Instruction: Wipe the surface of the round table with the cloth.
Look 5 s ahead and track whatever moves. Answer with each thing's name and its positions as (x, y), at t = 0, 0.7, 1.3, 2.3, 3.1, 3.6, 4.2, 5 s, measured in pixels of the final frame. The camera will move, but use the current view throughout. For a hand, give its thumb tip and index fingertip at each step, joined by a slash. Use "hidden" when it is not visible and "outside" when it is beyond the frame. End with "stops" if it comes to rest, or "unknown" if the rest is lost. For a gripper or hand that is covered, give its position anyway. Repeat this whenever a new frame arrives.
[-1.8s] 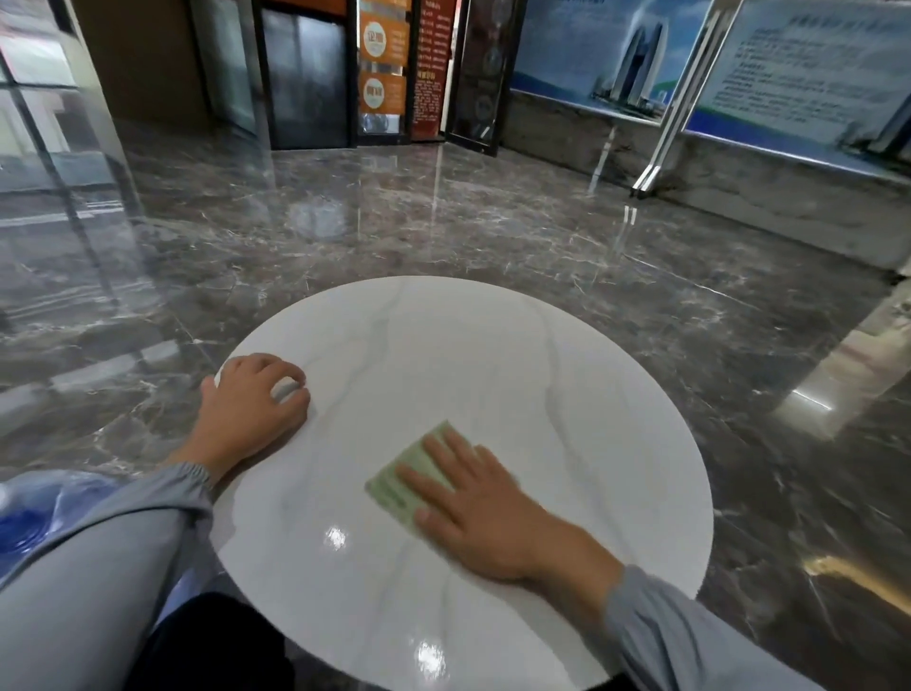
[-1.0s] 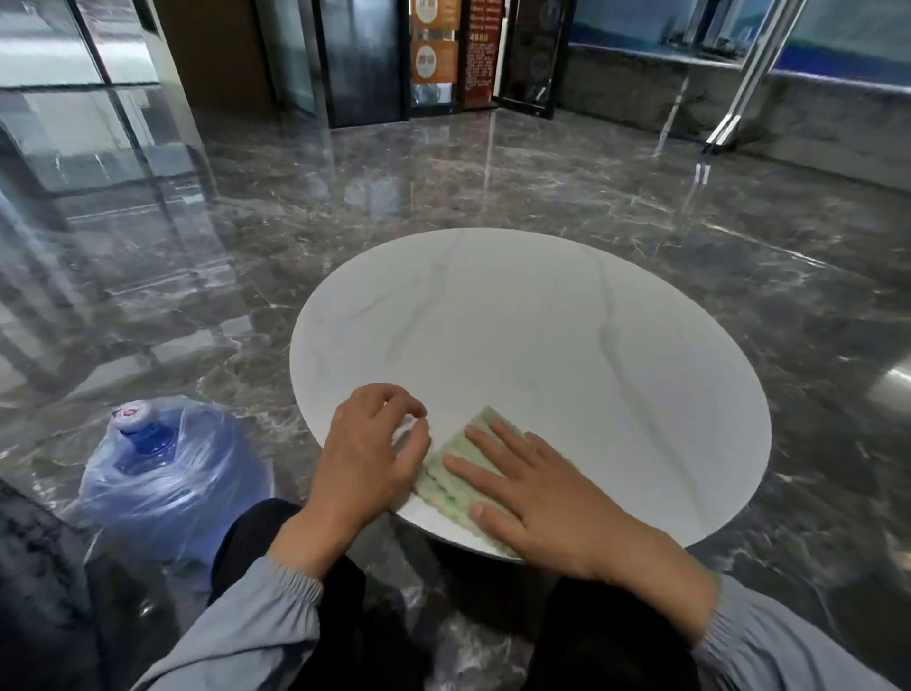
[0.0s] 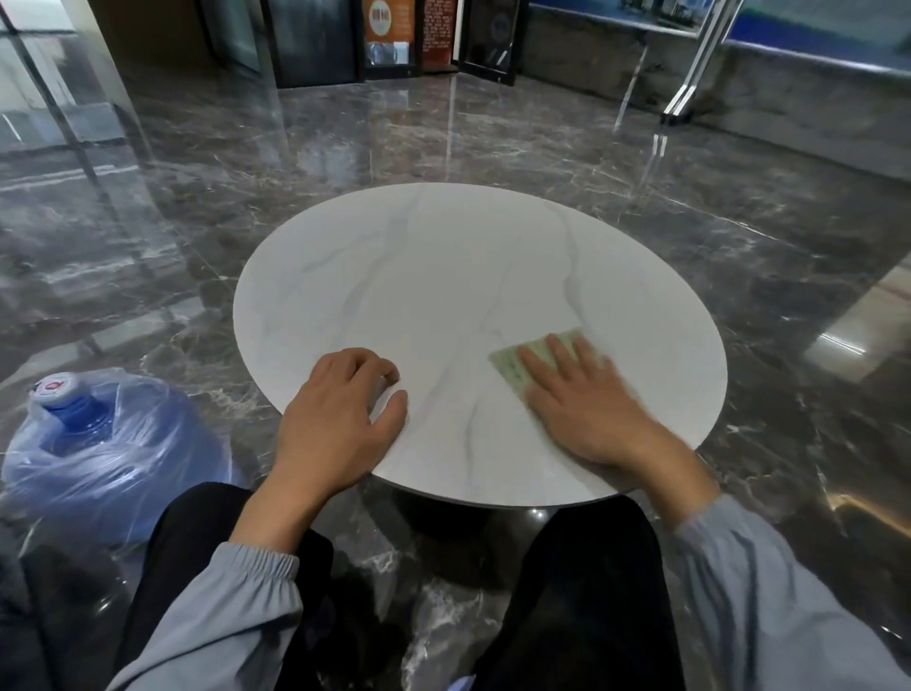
green striped cloth: (548, 372) (558, 430) (548, 434) (545, 428) (580, 390) (538, 452) (469, 475) (435, 454)
right hand: (532, 382)/(524, 342) (561, 428)/(549, 379) (543, 444)/(558, 430) (547, 482)/(562, 486) (557, 393)/(564, 348) (528, 465)/(521, 409) (475, 511)/(455, 446) (454, 481)/(416, 423)

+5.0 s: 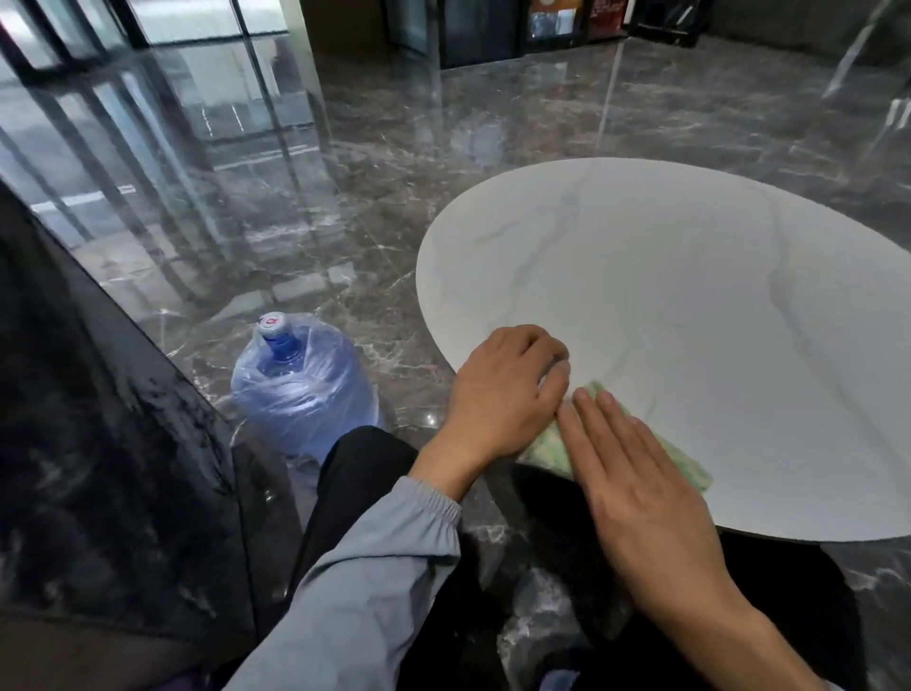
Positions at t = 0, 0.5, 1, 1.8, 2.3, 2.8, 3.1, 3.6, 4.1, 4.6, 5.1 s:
green striped cloth: (605, 442) (571, 420) (487, 370) (488, 370) (473, 341) (448, 303) (451, 315) (468, 346) (456, 324) (489, 371) (550, 387)
left hand: (557, 362)/(557, 361) (483, 351)/(492, 343) (454, 383)/(444, 378) (474, 356)/(457, 339) (484, 332)/(448, 310) (459, 295)/(440, 274) (461, 318)/(443, 280) (477, 335)/(433, 298) (481, 318)/(437, 283) (531, 382)/(517, 366) (543, 380)/(552, 364)
right hand: (624, 474)/(587, 406) (571, 446)/(548, 388) (470, 428)/(473, 344) (534, 397)/(534, 360) (545, 413)/(537, 388) (560, 404)/(540, 403) (552, 390)/(535, 373) (540, 398)/(537, 388) (552, 401)/(540, 398) (575, 393)/(550, 364) (591, 370)/(578, 335)

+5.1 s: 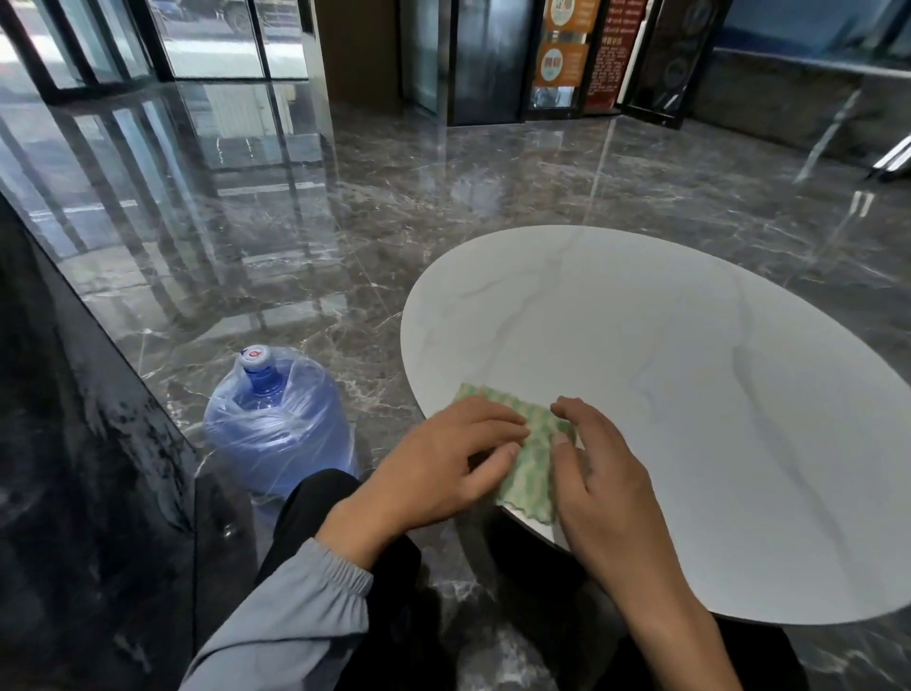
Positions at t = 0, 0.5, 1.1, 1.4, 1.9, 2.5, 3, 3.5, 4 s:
green striped cloth: (521, 449) (458, 387) (437, 348) (439, 274) (451, 349) (445, 273) (523, 428) (464, 298) (588, 397)
left hand: (514, 440)/(525, 425) (399, 370)/(397, 354) (393, 308)/(398, 302) (394, 295)/(401, 291) (404, 311)/(406, 301) (414, 308)/(414, 294) (415, 320)/(416, 301) stops
right hand: (560, 435)/(550, 400) (431, 406)/(425, 362) (418, 360)/(400, 326) (421, 279)/(416, 265) (436, 368)/(415, 335) (427, 280)/(423, 261) (504, 450)/(483, 413) (439, 303)/(437, 282) (568, 407)/(557, 371)

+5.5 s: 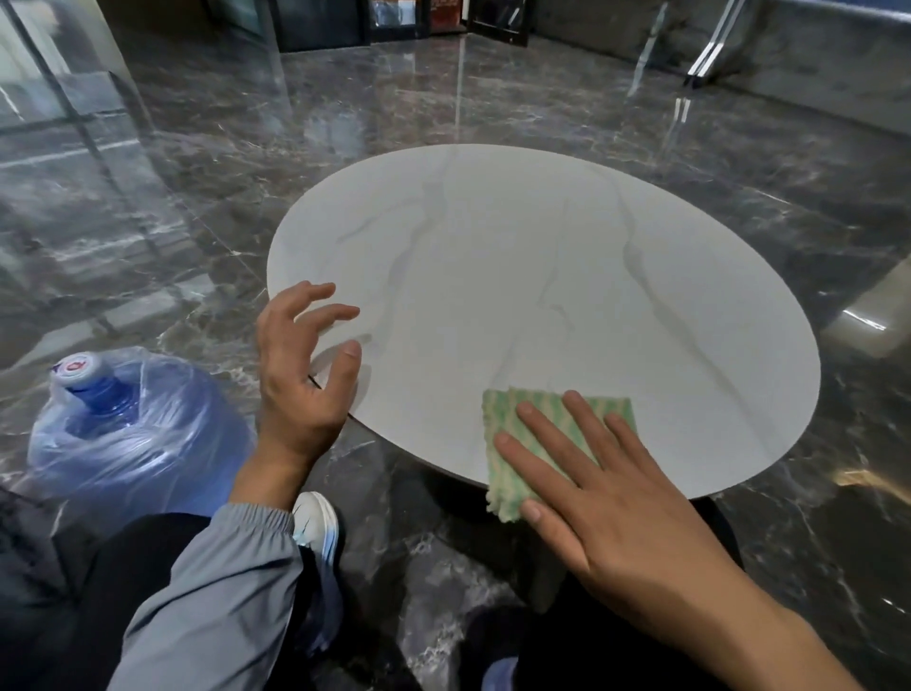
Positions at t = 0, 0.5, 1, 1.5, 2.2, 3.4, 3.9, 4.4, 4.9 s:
green striped cloth: (555, 449) (442, 419) (542, 444) (709, 448) (776, 408) (587, 380) (594, 345) (694, 313) (436, 351)
left hand: (351, 335)/(351, 313) (351, 340)/(354, 315) (449, 379)/(452, 370) (532, 425)/(527, 423) (598, 444)/(585, 440) (552, 440)/(541, 466) (450, 382)/(459, 409) (362, 336)/(362, 311) (323, 324)/(294, 280)
right hand: (529, 504)/(501, 434) (426, 472)/(395, 410) (503, 502)/(484, 427) (716, 499)/(666, 418) (805, 443)/(752, 380) (596, 409)/(543, 356) (577, 368)/(549, 316) (685, 319)/(673, 282) (436, 377)/(399, 326)

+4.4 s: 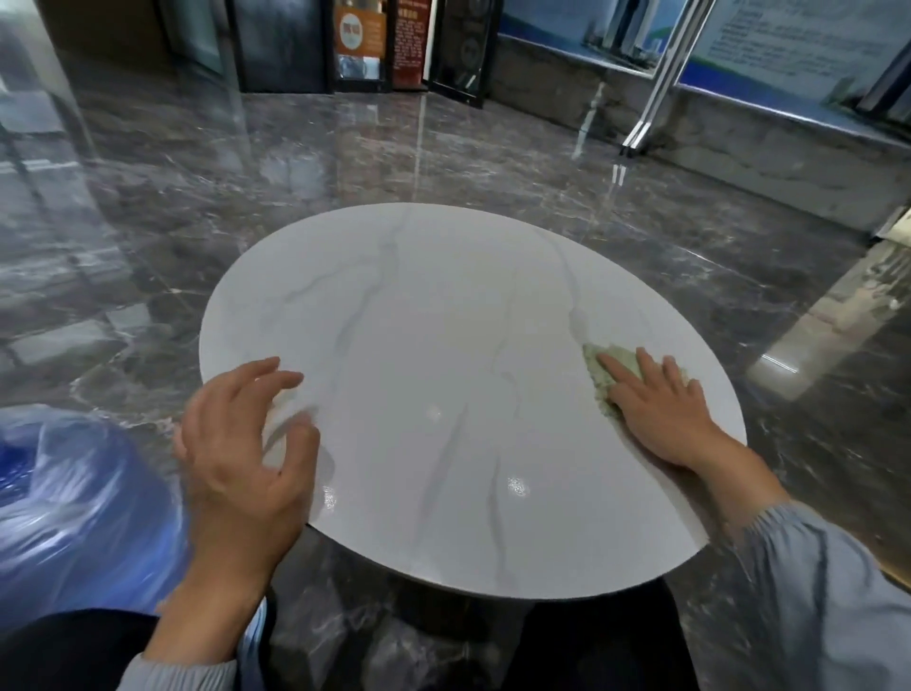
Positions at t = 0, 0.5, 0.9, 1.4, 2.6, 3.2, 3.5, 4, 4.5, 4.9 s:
green striped cloth: (631, 380) (377, 429) (586, 358) (407, 391) (661, 343) (324, 343) (528, 304) (446, 281) (391, 286) (633, 297)
left hand: (296, 416)/(298, 386) (251, 405)/(222, 356) (275, 406)/(258, 362) (257, 391)/(251, 348) (257, 384)/(259, 337) (256, 366)/(237, 333) (288, 365)/(261, 335) (286, 360)/(256, 332) (306, 370)/(281, 340) (362, 381)/(348, 366)
right hand: (623, 387)/(610, 349) (376, 458)/(338, 402) (569, 367)/(560, 332) (395, 398)/(379, 361) (636, 342)/(641, 323) (289, 367)/(276, 331) (509, 309)/(509, 287) (423, 289)/(424, 263) (369, 288)/(367, 265) (609, 298)/(613, 284)

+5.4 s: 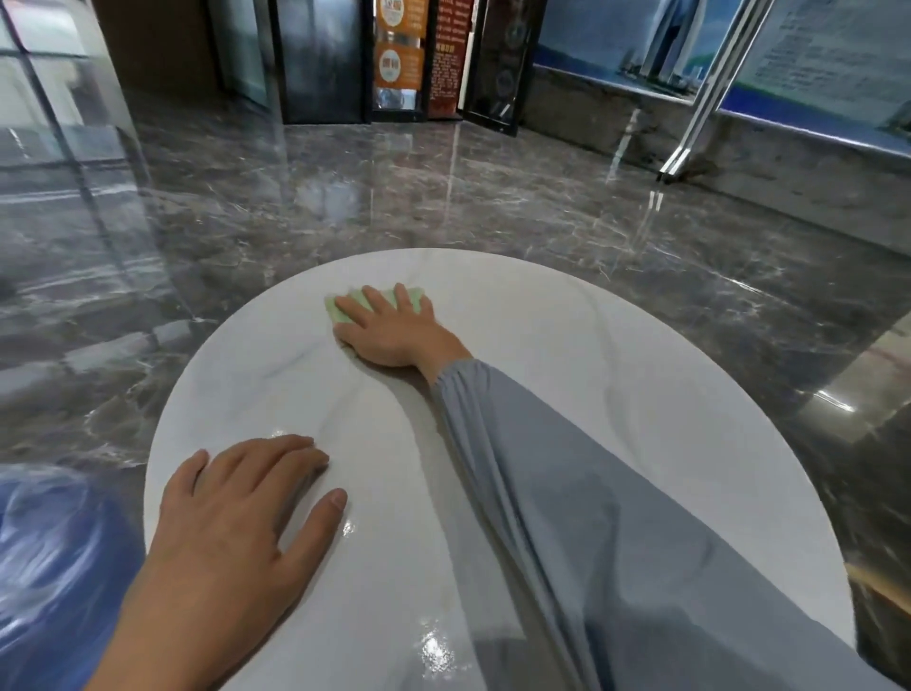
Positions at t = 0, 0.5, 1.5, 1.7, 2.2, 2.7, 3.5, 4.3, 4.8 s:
green striped cloth: (372, 312) (526, 301) (372, 265) (484, 262) (592, 291) (285, 293) outside outside (706, 660)
left hand: (331, 500)/(325, 477) (306, 464)/(303, 448) (304, 465)/(305, 442) (302, 457)/(304, 437) (311, 455)/(310, 440) (259, 437)/(262, 413) (223, 530)/(229, 492) (430, 629)/(437, 606) (461, 624)/(463, 604)
right hand: (342, 329)/(344, 301) (504, 305)/(507, 287) (349, 273)/(348, 257) (462, 264)/(468, 251) (574, 287)/(582, 282) (254, 318)/(243, 294) outside outside (690, 674)/(648, 586)

